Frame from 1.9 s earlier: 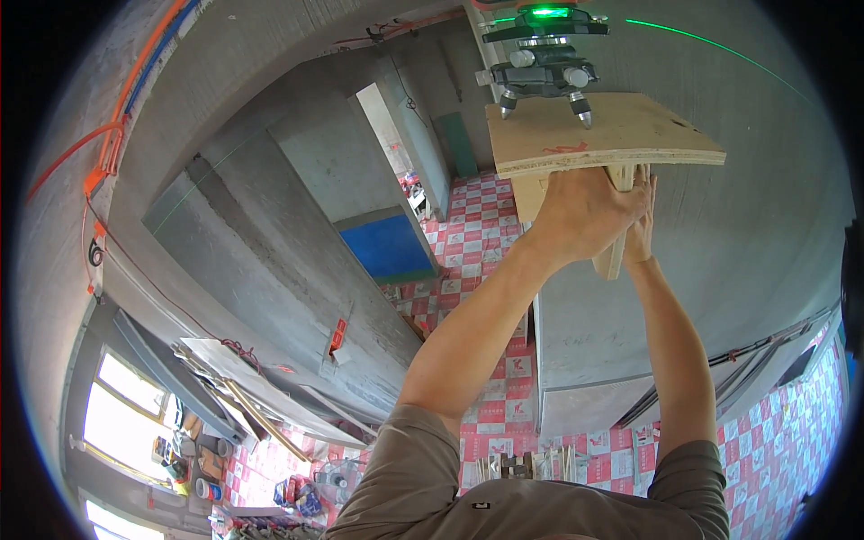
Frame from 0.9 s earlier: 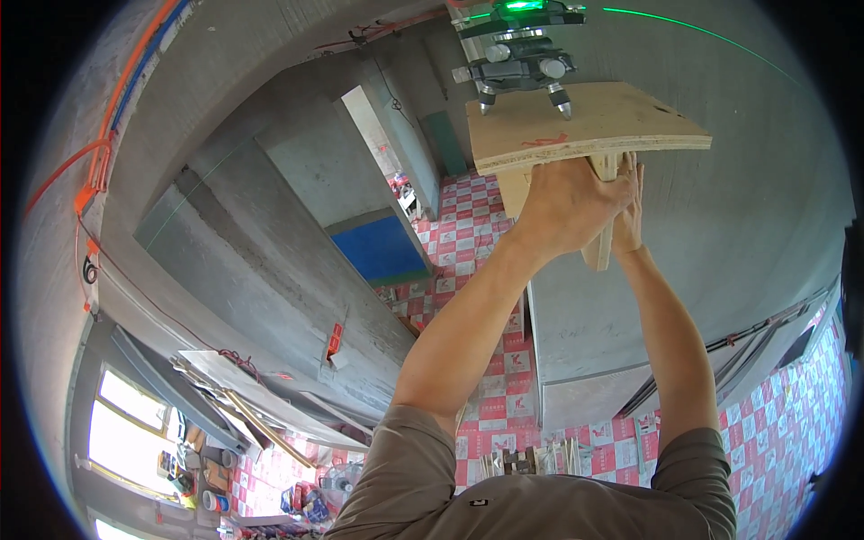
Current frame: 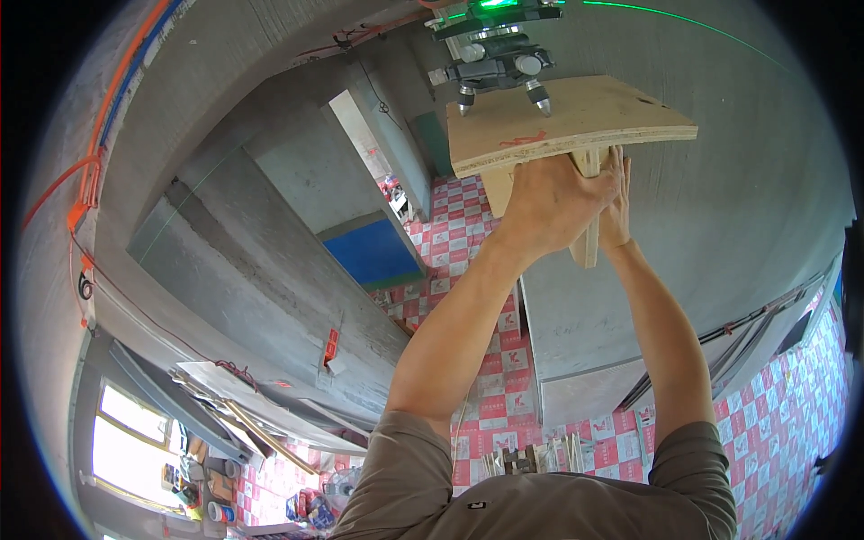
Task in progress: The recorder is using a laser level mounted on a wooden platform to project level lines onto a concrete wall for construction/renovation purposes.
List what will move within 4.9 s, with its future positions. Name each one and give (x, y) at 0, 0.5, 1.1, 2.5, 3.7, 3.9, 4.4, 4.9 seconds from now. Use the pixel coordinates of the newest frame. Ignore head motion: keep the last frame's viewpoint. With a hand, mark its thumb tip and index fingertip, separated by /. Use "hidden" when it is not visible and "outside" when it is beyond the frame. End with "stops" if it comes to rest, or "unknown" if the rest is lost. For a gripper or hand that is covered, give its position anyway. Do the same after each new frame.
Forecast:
plywood platform with red laser level: (567, 135) (580, 131) (531, 127) (542, 127) (533, 126) (547, 128) (545, 127) (532, 127)
left hand: (610, 173)/(599, 148) (625, 169)/(610, 138) (572, 153)/(532, 121) stops
right hand: (569, 190)/(583, 152) (581, 190)/(599, 149) (546, 206)/(572, 149) unknown

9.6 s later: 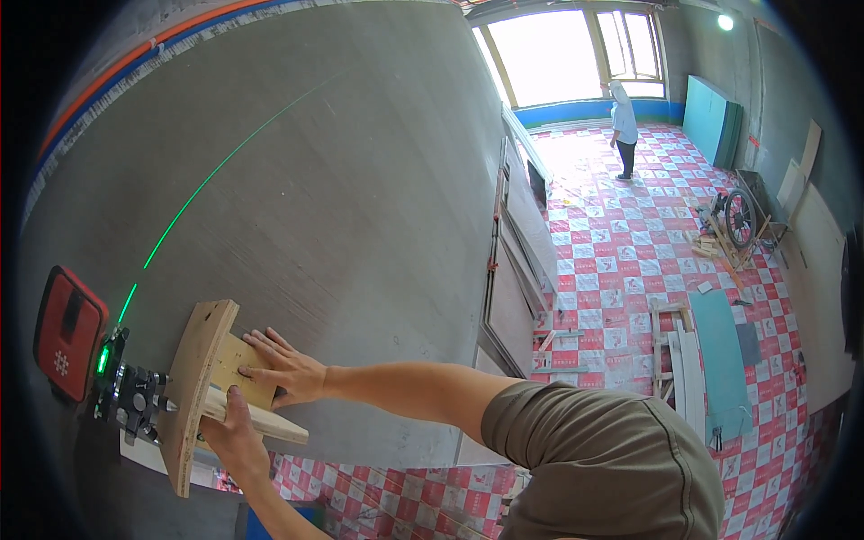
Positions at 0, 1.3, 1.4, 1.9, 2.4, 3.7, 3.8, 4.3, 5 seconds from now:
plywood platform with red laser level: (208, 389) (205, 388) (202, 389) (203, 387) (207, 387) (202, 388) (202, 388) (208, 386) (220, 375)
left hand: (228, 388)/(208, 388) (229, 385)/(202, 381) (226, 389)/(200, 388) (225, 387)/(198, 389) (228, 388)/(202, 389) (223, 386)/(198, 387) (223, 386)/(196, 390) (233, 385)/(202, 388) (251, 375)/(235, 365)

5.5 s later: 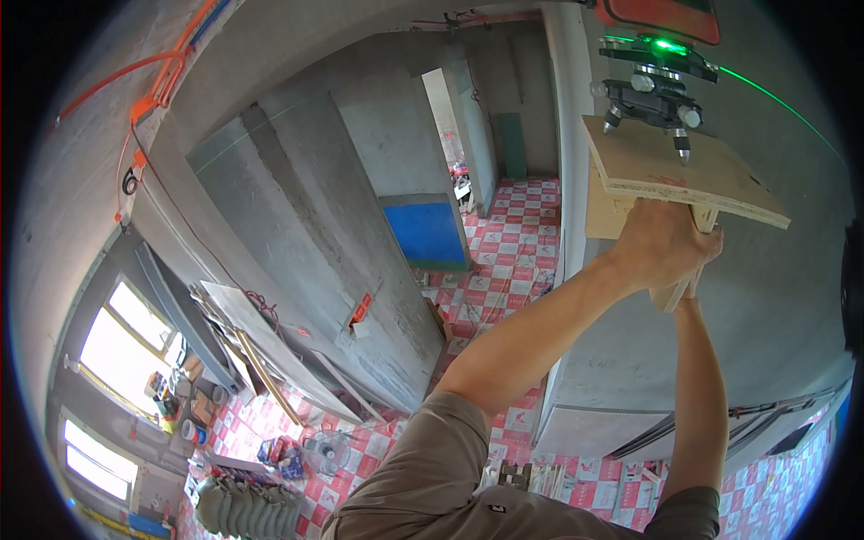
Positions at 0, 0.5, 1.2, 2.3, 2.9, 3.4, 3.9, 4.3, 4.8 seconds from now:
plywood platform with red laser level: (679, 186) (669, 186) (601, 169) (679, 181) (678, 179) (679, 181) (674, 181) stops
left hand: (715, 240)/(710, 209) (709, 236)/(710, 213) (727, 235)/(724, 226) (713, 237)/(707, 219) (713, 241)/(706, 208) (715, 240)/(708, 209) (714, 228)/(707, 207) (707, 231)/(701, 205) (704, 229)/(698, 205)
right hand: (667, 232)/(698, 202) (663, 227)/(679, 200) (649, 235)/(686, 203) (664, 243)/(691, 214) (676, 256)/(702, 208) (663, 238)/(690, 202) (658, 231)/(682, 204) (644, 239)/(674, 207) (644, 238)/(673, 206)

